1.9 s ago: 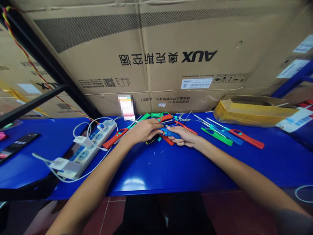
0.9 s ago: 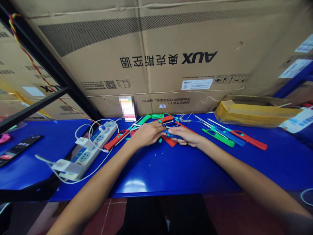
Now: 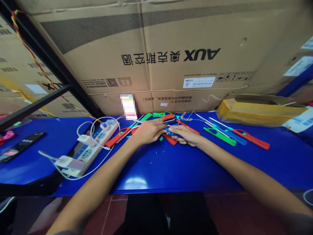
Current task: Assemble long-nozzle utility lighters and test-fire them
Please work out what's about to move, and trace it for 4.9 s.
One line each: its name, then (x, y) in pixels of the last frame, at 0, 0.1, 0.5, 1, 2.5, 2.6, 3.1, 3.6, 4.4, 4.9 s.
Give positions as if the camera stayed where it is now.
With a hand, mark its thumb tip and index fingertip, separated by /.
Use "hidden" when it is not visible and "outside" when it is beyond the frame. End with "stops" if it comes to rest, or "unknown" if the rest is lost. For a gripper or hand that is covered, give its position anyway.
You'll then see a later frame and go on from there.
blue long-nozzle utility lighter: (166, 131) (166, 130) (167, 130) (169, 130) (169, 129) (169, 130) (165, 124) (169, 122) stops
left hand: (166, 130)/(167, 130) (165, 131)/(167, 130) (166, 129)/(168, 127) (168, 130)/(171, 127) (167, 129)/(170, 126) (167, 129)/(171, 126) (158, 124)/(158, 122) (153, 121)/(155, 120) (153, 122)/(156, 122) (153, 124)/(156, 120)
right hand: (168, 129)/(166, 133) (168, 129)/(167, 134) (169, 127)/(167, 132) (171, 128)/(172, 132) (170, 128)/(169, 131) (170, 128)/(169, 130) (172, 127)/(171, 128) (179, 125)/(175, 122) stops

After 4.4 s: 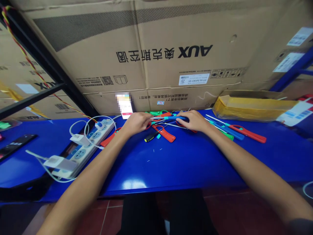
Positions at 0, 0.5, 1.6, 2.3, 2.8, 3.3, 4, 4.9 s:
blue long-nozzle utility lighter: (169, 118) (169, 119) (170, 120) (169, 122) (169, 123) (169, 122) (166, 123) (164, 127)
left hand: (150, 119)/(153, 120) (150, 121)/(152, 118) (144, 121)/(144, 120) (144, 123)/(143, 122) (143, 125)/(143, 125) (143, 123)/(143, 122) (147, 124)/(147, 125) (156, 129)/(158, 128)
right hand: (177, 119)/(174, 119) (177, 121)/(174, 118) (177, 123)/(174, 117) (176, 125)/(174, 119) (176, 125)/(173, 120) (175, 125)/(173, 119) (175, 126)/(171, 120) (170, 130)/(167, 121)

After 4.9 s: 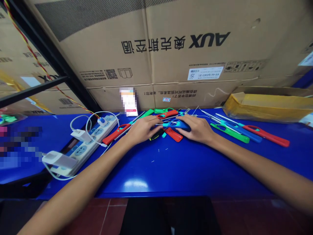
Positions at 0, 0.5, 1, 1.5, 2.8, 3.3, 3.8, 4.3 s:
left hand: (162, 127)/(164, 126) (162, 128)/(164, 126) (162, 127)/(162, 127) (162, 129)/(163, 129) (144, 124)/(145, 124) (144, 122)/(146, 121) (146, 123)/(148, 123) (146, 124)/(147, 121)

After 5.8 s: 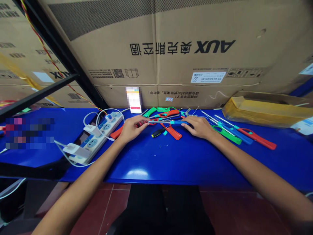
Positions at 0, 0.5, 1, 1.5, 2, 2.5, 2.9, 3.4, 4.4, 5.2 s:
blue long-nozzle utility lighter: (175, 122) (175, 122) (175, 123) (174, 124) (175, 125) (181, 116) (181, 117) (182, 116) (181, 120) (180, 123)
right hand: (183, 124)/(180, 122) (183, 124)/(180, 122) (183, 125)/(180, 123) (179, 127)/(180, 127) (182, 127)/(181, 123) (186, 120)/(186, 113) (186, 119)/(186, 114) (187, 119)/(187, 114) (186, 122)/(184, 118) (186, 126)/(182, 119)

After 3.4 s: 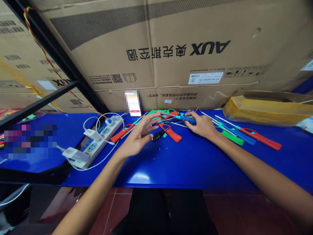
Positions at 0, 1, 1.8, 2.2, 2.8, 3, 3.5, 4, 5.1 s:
blue long-nozzle utility lighter: (181, 117) (180, 122) (179, 125) (179, 126) (180, 124) (180, 125) (181, 125) stops
left hand: (157, 135)/(161, 116) (148, 124)/(149, 117) (154, 130)/(152, 123) (134, 123)/(140, 115) (132, 122)/(140, 113) (129, 121)/(138, 114) (142, 125)/(142, 115) (155, 130)/(153, 127) (155, 130)/(154, 126)
right hand: (186, 121)/(186, 116) (186, 124)/(184, 120) (186, 128)/(181, 121) (186, 128)/(181, 119) stops

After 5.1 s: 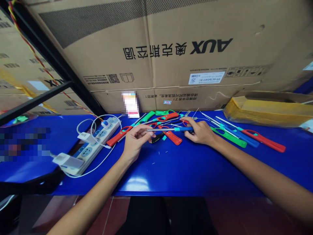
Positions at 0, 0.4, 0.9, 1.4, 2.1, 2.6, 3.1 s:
left hand: (154, 133)/(152, 129) (155, 132)/(156, 130) (156, 132)/(156, 129) (155, 130)/(157, 129) (156, 131)/(158, 128) (150, 131)/(153, 128) (146, 132)/(149, 131)

